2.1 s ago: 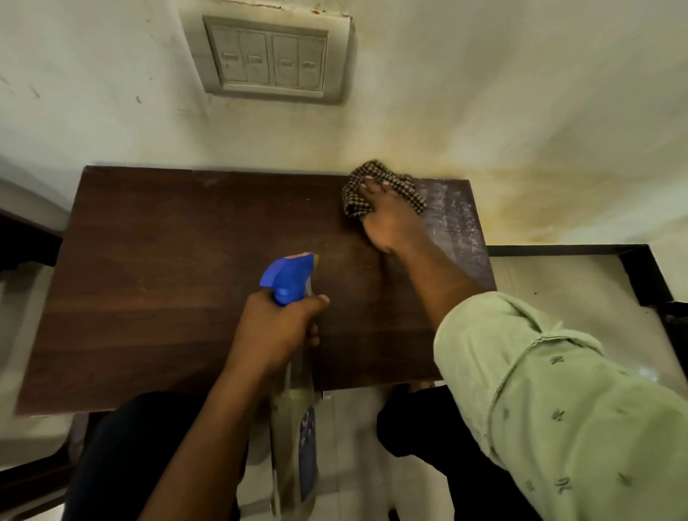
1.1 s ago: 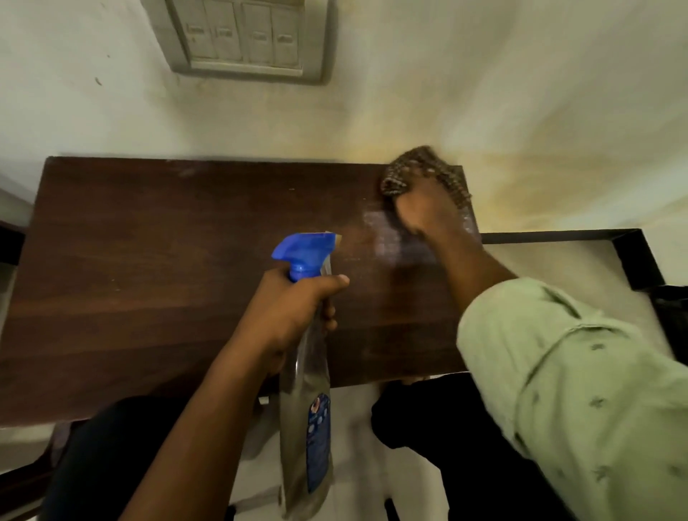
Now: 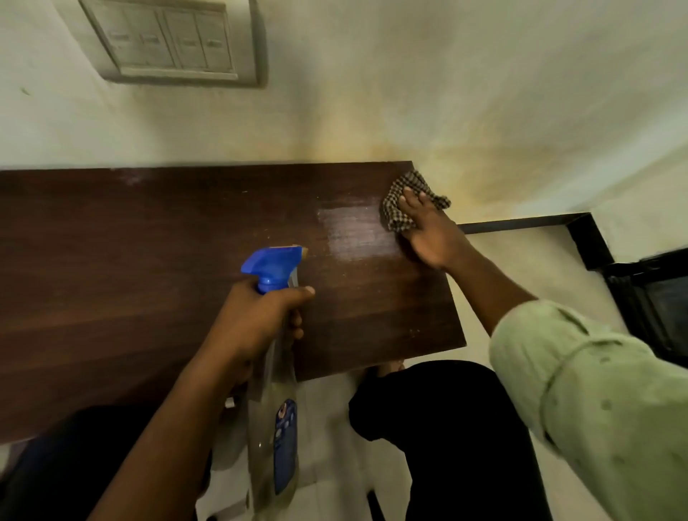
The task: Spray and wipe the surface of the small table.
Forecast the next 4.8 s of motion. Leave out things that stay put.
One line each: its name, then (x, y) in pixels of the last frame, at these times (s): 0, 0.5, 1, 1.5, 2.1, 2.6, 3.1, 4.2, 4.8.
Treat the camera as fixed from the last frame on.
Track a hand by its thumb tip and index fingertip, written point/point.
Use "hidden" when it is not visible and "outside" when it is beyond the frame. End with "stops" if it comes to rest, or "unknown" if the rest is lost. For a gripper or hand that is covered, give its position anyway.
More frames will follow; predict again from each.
clear spray bottle with blue trigger head: (273, 381) (262, 378) (256, 376) (240, 378) (237, 373) (230, 380) (225, 400) (185, 439) (86, 509)
brown checkered cloth: (412, 202) (433, 283) (351, 246) (399, 214) (395, 192) (394, 237) (355, 314) (351, 321) (376, 329)
left hand: (311, 288)/(307, 289) (301, 283)/(297, 281) (293, 276)/(288, 283) (277, 276)/(275, 283) (272, 273)/(271, 278) (261, 278)/(259, 280) (261, 297)/(257, 299) (217, 323)/(214, 323) (111, 371)/(115, 371)
right hand: (403, 225)/(398, 195) (433, 318)/(419, 276) (332, 279)/(330, 233) (372, 229)/(381, 195) (368, 208)/(380, 178) (377, 267)/(377, 227) (345, 355)/(333, 301) (321, 353)/(332, 304) (339, 346)/(362, 303)

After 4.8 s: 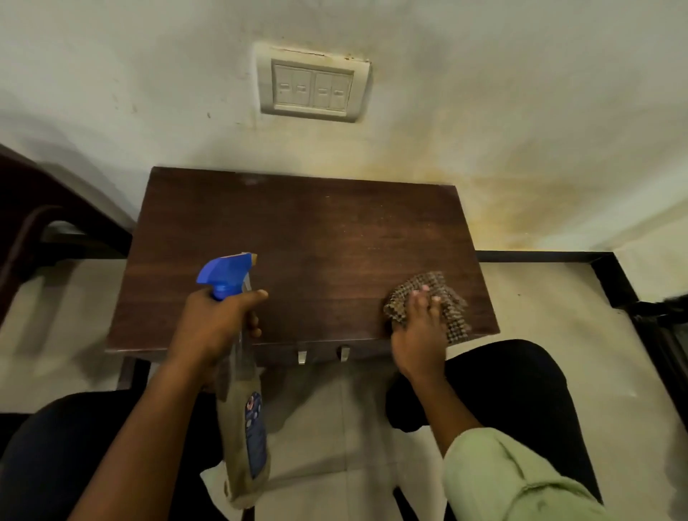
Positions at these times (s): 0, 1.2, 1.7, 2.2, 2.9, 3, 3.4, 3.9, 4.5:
clear spray bottle with blue trigger head: (239, 381) (184, 401) (237, 367) (276, 336) (260, 328) (248, 328) (248, 325) (221, 327) (213, 331)
brown checkered cloth: (427, 306) (320, 306) (314, 292) (462, 262) (447, 221) (420, 209) (279, 182) (323, 186) (285, 183)
left hand: (264, 291)/(257, 297) (205, 301)/(200, 306) (257, 277)/(253, 287) (301, 259)/(294, 267) (283, 254)/(277, 262) (272, 254)/(266, 263) (268, 252)/(264, 257) (241, 252)/(237, 268) (231, 253)/(228, 268)
right hand: (397, 318)/(416, 286) (313, 348)/(298, 301) (293, 330)/(292, 284) (440, 267)/(451, 247) (429, 222)/(436, 207) (400, 214)/(407, 197) (260, 201)/(258, 177) (303, 188)/(315, 186) (273, 207)/(267, 179)

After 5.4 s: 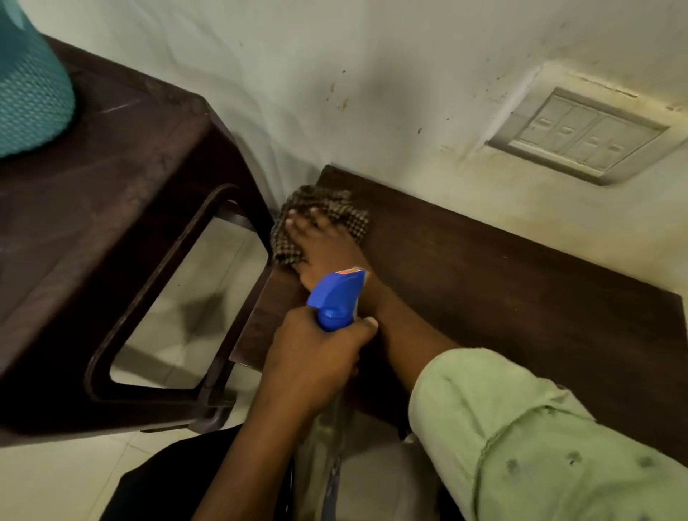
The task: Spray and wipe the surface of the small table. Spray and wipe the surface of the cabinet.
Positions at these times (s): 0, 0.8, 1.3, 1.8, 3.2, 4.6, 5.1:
clear spray bottle with blue trigger head: (328, 417) (335, 458) (339, 484) (355, 500) outside (566, 244) outside
brown checkered cloth: hidden hidden (335, 352) (416, 378) (599, 464) (617, 308) (558, 379)

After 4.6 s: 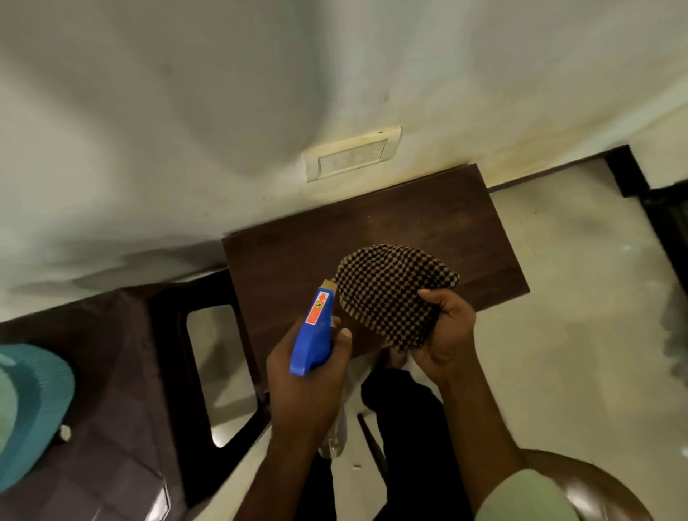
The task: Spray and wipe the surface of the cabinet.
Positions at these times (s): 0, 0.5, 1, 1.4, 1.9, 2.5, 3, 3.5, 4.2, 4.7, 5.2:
clear spray bottle with blue trigger head: (325, 376) (329, 459) outside outside (278, 515) (293, 447) (284, 436) (281, 437) (310, 432) (308, 425) (290, 439)
brown checkered cloth: (392, 292) (390, 328) (385, 394) (353, 434) (327, 437) (339, 392) (340, 390) (339, 390) (355, 396) (360, 391) (349, 393)
right hand: (419, 293)/(403, 275) (401, 332)/(398, 310) (387, 394)/(390, 378) (354, 435)/(358, 416) (327, 430)/(326, 430) (339, 387)/(340, 387) (341, 386)/(345, 385) (339, 391)/(344, 382) (353, 396)/(359, 386) (361, 392)/(368, 383) (348, 393)/(354, 384)

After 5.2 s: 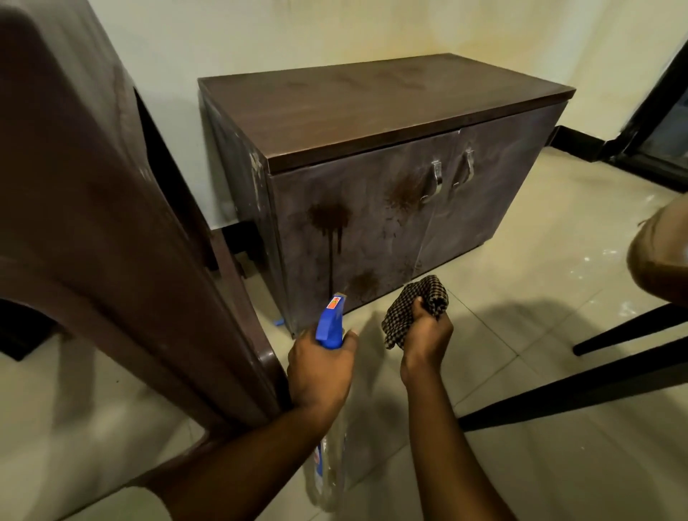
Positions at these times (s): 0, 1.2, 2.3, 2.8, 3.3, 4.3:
clear spray bottle with blue trigger head: (330, 408) (278, 306) (294, 316) (296, 291) (298, 285) (299, 293)
brown checkered cloth: (414, 308) (315, 185) (320, 225) (330, 186) (346, 185) (374, 171)
left hand: (358, 328)/(341, 338) (288, 246)/(260, 231) (304, 272)/(290, 259) (306, 243)/(298, 234) (308, 228)/(303, 222) (316, 231)/(310, 218)
right hand: (412, 301)/(416, 293) (286, 229)/(294, 178) (297, 276)/(298, 224) (305, 222)/(312, 182) (321, 221)/(337, 173) (354, 217)/(366, 162)

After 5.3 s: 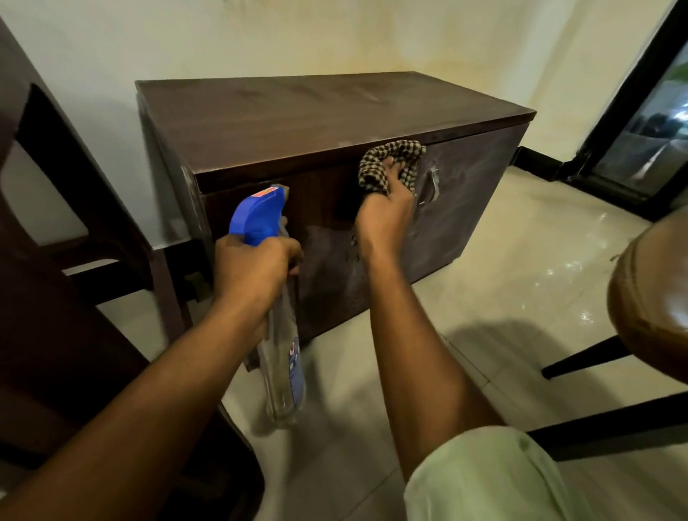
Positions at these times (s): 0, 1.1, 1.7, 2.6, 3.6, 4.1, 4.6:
clear spray bottle with blue trigger head: (275, 314) (268, 325) (298, 307) (323, 296) (328, 302) (318, 311) (305, 329)
brown checkered cloth: (389, 168) (372, 211) (401, 186) (396, 204) (419, 167) (387, 234) (358, 238)
left hand: (299, 251)/(293, 230) (291, 260)/(286, 230) (322, 250)/(317, 231) (345, 230)/(339, 202) (351, 238)/(348, 212) (342, 244)/(341, 219) (331, 267)/(332, 247)
right hand: (370, 196)/(381, 166) (350, 228)/(366, 200) (388, 214)/(397, 180) (373, 234)/(395, 187) (402, 181)/(409, 156) (382, 238)/(384, 229) (331, 254)/(341, 229)

